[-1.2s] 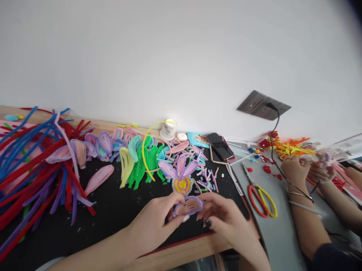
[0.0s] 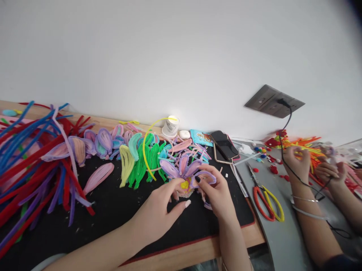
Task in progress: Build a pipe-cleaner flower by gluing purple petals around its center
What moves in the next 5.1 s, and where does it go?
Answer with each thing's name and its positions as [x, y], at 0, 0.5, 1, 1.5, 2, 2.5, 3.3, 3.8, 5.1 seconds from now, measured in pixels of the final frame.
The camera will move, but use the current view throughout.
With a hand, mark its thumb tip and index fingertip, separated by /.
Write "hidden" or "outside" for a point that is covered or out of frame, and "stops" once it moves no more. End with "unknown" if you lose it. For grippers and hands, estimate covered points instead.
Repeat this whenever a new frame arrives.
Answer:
purple and peach pipe-cleaner petal: [204, 178] [184, 188] [184, 193] [185, 197] [192, 196] [192, 198] [204, 175] [202, 177] [196, 173]
left hand: [185, 202]/[187, 185] [185, 190]/[183, 193] [189, 202]/[186, 200] [193, 208]/[190, 204] [190, 207]/[196, 201] [190, 208]/[189, 211] [184, 204]/[192, 198] [183, 204]/[192, 195] [181, 204]/[191, 195]
right hand: [198, 178]/[198, 170] [191, 187]/[185, 175] [190, 186]/[187, 187] [193, 186]/[188, 187] [199, 182]/[200, 186] [199, 186]/[201, 190] [201, 174]/[205, 180] [199, 175]/[205, 184] [197, 174]/[201, 175]

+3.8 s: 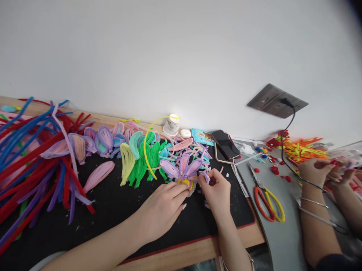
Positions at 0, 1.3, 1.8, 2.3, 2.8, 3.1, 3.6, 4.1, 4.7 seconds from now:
purple and peach pipe-cleaner petal: [203, 177] [197, 173] [196, 171] stops
left hand: [183, 203]/[193, 195] [182, 204]/[192, 194] [181, 203]/[191, 195] [180, 201]/[190, 197] [177, 202]/[187, 197] stops
right hand: [200, 175]/[206, 184] [199, 174]/[202, 174] [198, 170]/[200, 176] [197, 169]/[202, 175] [197, 170]/[200, 174] [199, 168]/[202, 166] [200, 170]/[204, 175] [202, 170]/[202, 166] [203, 159]/[203, 159]

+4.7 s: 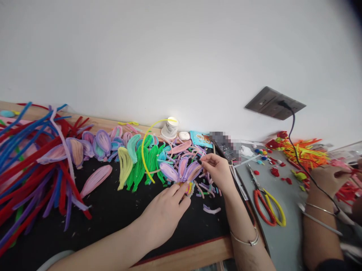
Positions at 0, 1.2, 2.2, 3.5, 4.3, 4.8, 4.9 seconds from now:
left hand: [174, 208]/[188, 200] [177, 208]/[188, 200] [183, 210]/[192, 200] [186, 211]/[193, 199] [176, 207]/[193, 199] [177, 220]/[185, 207] [171, 221]/[166, 220]
right hand: [201, 162]/[202, 162] [196, 163]/[194, 163] [195, 161]/[195, 164] [183, 154]/[182, 155] [219, 160]/[216, 169] [228, 160]/[223, 167] [228, 163]/[222, 170]

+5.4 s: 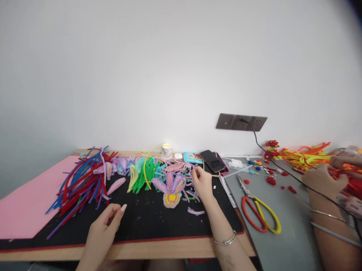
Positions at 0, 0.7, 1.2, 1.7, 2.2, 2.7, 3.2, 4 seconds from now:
left hand: [126, 207]/[120, 219] [122, 209]/[124, 207] [126, 208]/[126, 209] [165, 187]/[168, 190] [166, 187]/[168, 191] [176, 158]/[180, 158] [153, 166]/[155, 166] [163, 218]/[174, 206]
right hand: [194, 170]/[193, 177] [196, 170]/[195, 176] [198, 169]/[196, 174] [198, 169]/[197, 174] [197, 169]/[196, 174] [199, 168]/[197, 173] [199, 168]/[197, 175] [181, 177]/[180, 180]

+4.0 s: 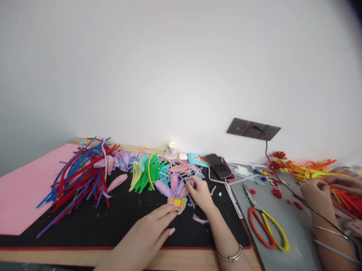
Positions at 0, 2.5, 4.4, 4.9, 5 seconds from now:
left hand: [170, 227]/[181, 214] [129, 149]/[126, 154] unknown
right hand: [188, 182]/[186, 184] [206, 175]/[205, 181] [249, 212]/[248, 221] [245, 211]/[242, 217] [243, 210]/[240, 217]

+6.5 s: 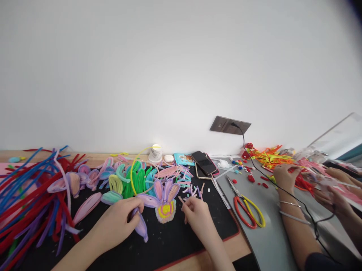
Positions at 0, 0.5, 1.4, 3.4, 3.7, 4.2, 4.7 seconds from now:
long curved yellow pipe cleaner: [132, 167] [132, 167] [142, 157] [46, 183] stops
pink hot glue gun: [322, 181] [322, 181] [322, 181] [233, 197] [229, 196] [235, 188] [198, 193]
right hand: [185, 206]/[186, 212] [211, 199]/[212, 207] [215, 202]/[215, 210] [250, 207]/[240, 194] [242, 203]/[232, 192] [237, 194]/[234, 188] [206, 209]/[201, 206]

